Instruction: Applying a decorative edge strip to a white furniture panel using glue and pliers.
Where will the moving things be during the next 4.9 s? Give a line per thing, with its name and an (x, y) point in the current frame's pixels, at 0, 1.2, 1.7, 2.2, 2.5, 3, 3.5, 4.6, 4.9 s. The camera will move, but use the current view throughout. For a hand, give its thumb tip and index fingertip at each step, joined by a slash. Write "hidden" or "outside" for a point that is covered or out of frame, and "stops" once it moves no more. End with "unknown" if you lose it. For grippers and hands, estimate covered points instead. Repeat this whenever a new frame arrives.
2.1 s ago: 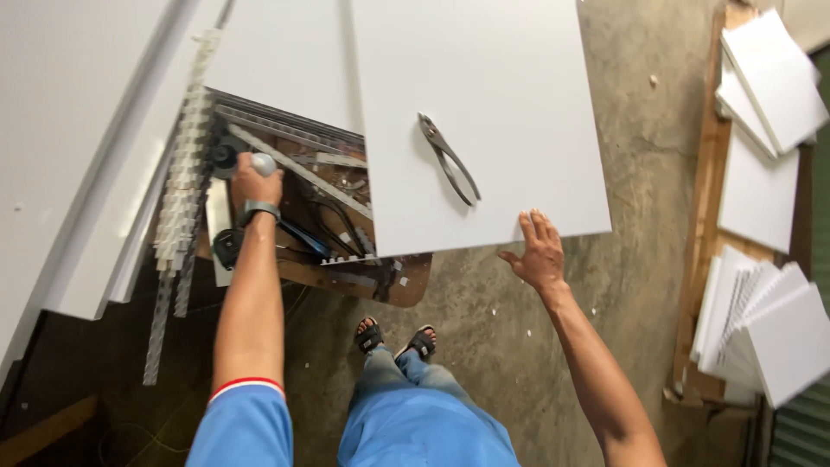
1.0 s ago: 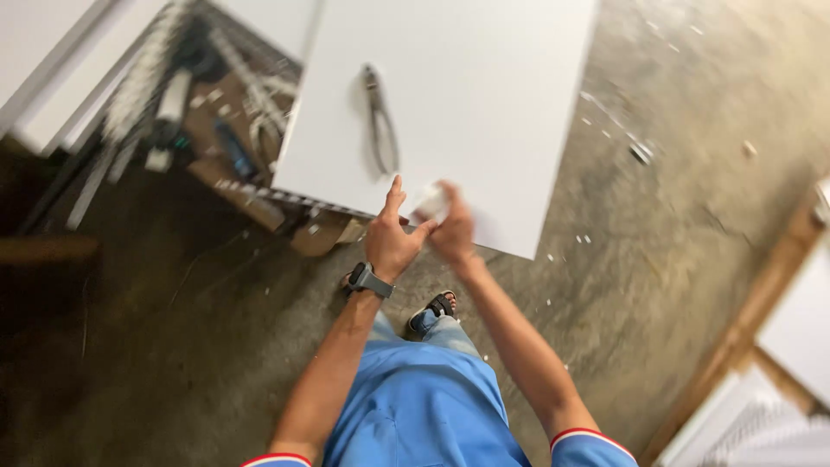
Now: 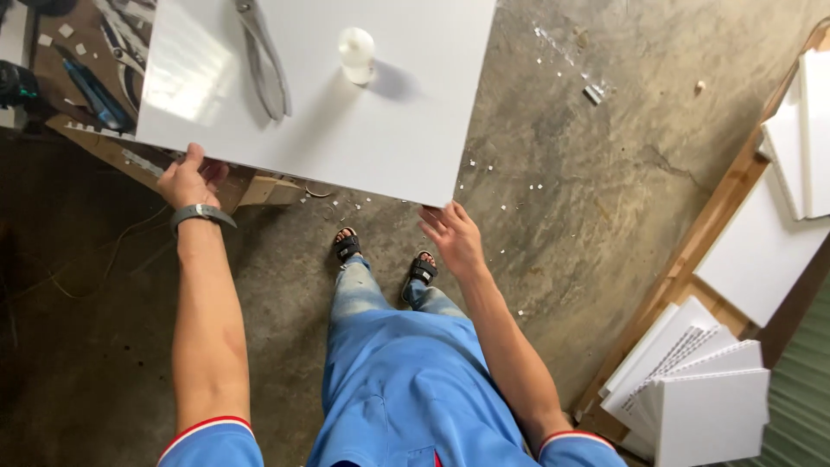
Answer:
small white glue bottle: (357, 57) (357, 57) (357, 57) (357, 57) (357, 57) (357, 57) (357, 57) (268, 160) (259, 163)
notched edge strip: (266, 173) (288, 166) (305, 162) (312, 160) (318, 161) (327, 162) (336, 163) (334, 154) (325, 152)
left hand: (194, 143)/(199, 147) (206, 142)/(211, 149) (209, 147)/(215, 154) (192, 147)/(196, 149) (168, 137)/(175, 140) stops
right hand: (450, 208)/(442, 198) (450, 201)/(445, 199) (454, 197)/(448, 194) (459, 195)/(455, 194) (462, 196)/(457, 193) (468, 196)/(461, 192) (412, 140)/(456, 84) (272, 175)/(275, 142) (262, 170)/(273, 150)

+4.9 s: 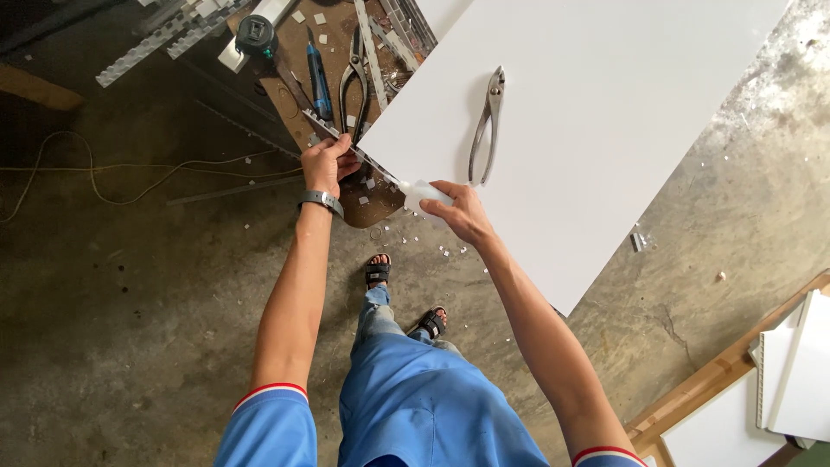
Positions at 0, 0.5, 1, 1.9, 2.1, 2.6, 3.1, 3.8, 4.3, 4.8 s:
small white glue bottle: (427, 198) (423, 200) (425, 200) (434, 205) (433, 206) (435, 206) (444, 214) (446, 214) (455, 222) (457, 222)
notched edge strip: (398, 184) (396, 182) (397, 181) (402, 183) (403, 185) (405, 185) (411, 192) (412, 192) (417, 197) (419, 198)
right hand: (425, 205)/(428, 189) (419, 200)/(424, 192) (422, 197)/(426, 192) (432, 202)/(432, 194) (435, 202)/(433, 197) (435, 203)/(435, 199) (446, 213)/(444, 205) (446, 210)/(445, 205) (457, 218)/(453, 214) (457, 219)/(455, 215)

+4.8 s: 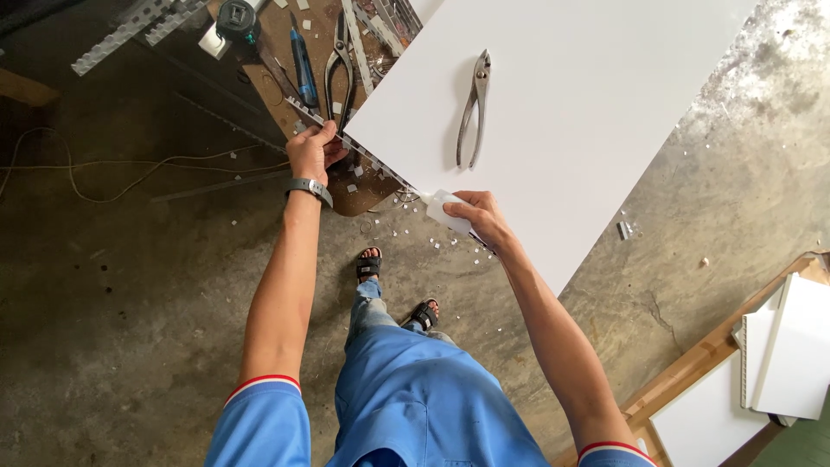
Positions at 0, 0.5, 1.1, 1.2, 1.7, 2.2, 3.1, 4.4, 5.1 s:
small white glue bottle: (447, 211) (456, 219) (457, 219) (461, 223) (461, 223) (464, 222) (482, 226) (494, 222) (497, 219)
notched edge strip: (409, 188) (408, 190) (410, 189) (410, 190) (412, 188) (413, 186) (413, 181) (400, 163) (400, 161)
left hand: (331, 121)/(334, 126) (326, 120)/(328, 124) (328, 117)/(329, 121) (327, 116)/(329, 120) (324, 111)/(328, 115) (321, 108)/(327, 115) (327, 110)/(332, 116) (320, 97)/(323, 100) (320, 92)/(321, 95)
right hand: (447, 208)/(445, 205) (457, 215)/(452, 212) (459, 217)/(455, 211) (462, 219)/(457, 215) (464, 220)/(459, 217) (468, 220)/(461, 219) (485, 222)/(483, 214) (495, 217)/(493, 212) (499, 214)/(497, 208)

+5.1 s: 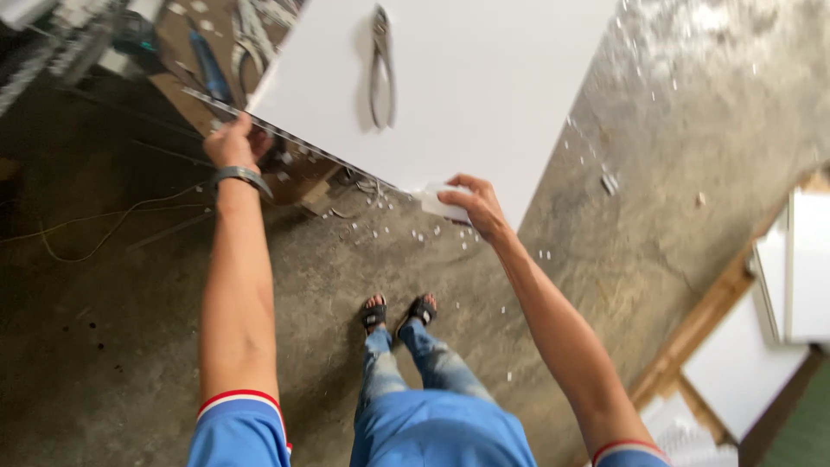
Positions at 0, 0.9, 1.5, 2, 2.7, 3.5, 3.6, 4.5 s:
small white glue bottle: (445, 201) (455, 207) (469, 215) (470, 215) (486, 220) (495, 226) (495, 227) (504, 232)
right hand: (443, 194)/(444, 189) (453, 202)/(453, 200) (467, 210)/(466, 206) (469, 207)/(468, 208) (485, 215)/(483, 213) (497, 220)/(492, 220) (497, 220)/(491, 220) (507, 225)/(501, 225)

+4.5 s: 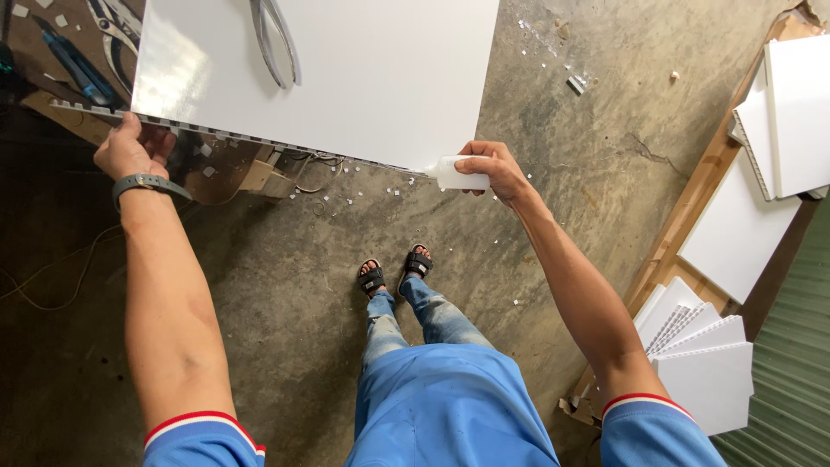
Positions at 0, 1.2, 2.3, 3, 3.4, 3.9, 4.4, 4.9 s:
small white glue bottle: (460, 173) (476, 181) (492, 185) (508, 194) (513, 194) (518, 198) stops
left hand: (129, 112)/(140, 113) (128, 111)/(141, 113) (124, 109)/(136, 112) (125, 107)/(137, 112) (120, 100)/(132, 105) stops
right hand: (460, 164)/(456, 166) (475, 173)/(474, 175) (492, 175)/(491, 179) (508, 183)/(506, 187) (513, 185)/(510, 188) (518, 187)/(514, 190) (519, 189)/(516, 192) (525, 190)/(521, 194)

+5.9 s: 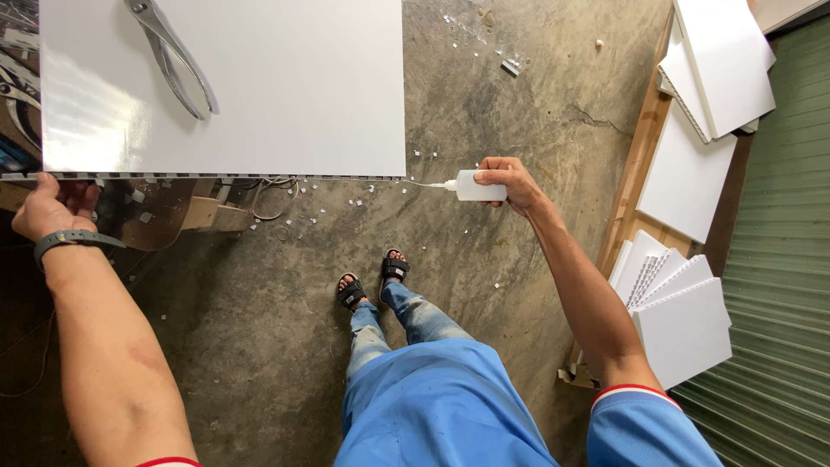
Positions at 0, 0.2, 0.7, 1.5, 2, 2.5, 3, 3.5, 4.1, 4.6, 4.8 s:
small white glue bottle: (479, 185) (480, 185) (480, 183) (355, 95) (345, 91) stops
notched edge strip: (197, 176) (198, 176) (202, 178) (230, 180) (236, 180) (231, 186) (232, 185) (210, 177) (189, 180) (208, 181) (211, 182)
left hand: (42, 171)/(55, 175) (41, 172)/(55, 175) (50, 172)/(60, 175) (82, 170)/(91, 168) (87, 171)/(94, 171) (80, 173)/(90, 172) (86, 172)/(98, 176) (81, 170)/(97, 179) (104, 184)/(87, 155) (105, 183)/(96, 161) (106, 181)/(95, 160)
right hand: (478, 173)/(477, 178) (479, 173)/(478, 178) (482, 175)/(477, 177) (347, 111)/(372, 74) (361, 136)/(411, 85) (310, 205)/(317, 154) (181, 200)/(186, 150) (149, 174)/(167, 142) (154, 183)/(175, 139) (341, 180)/(388, 155) (365, 181)/(421, 148)

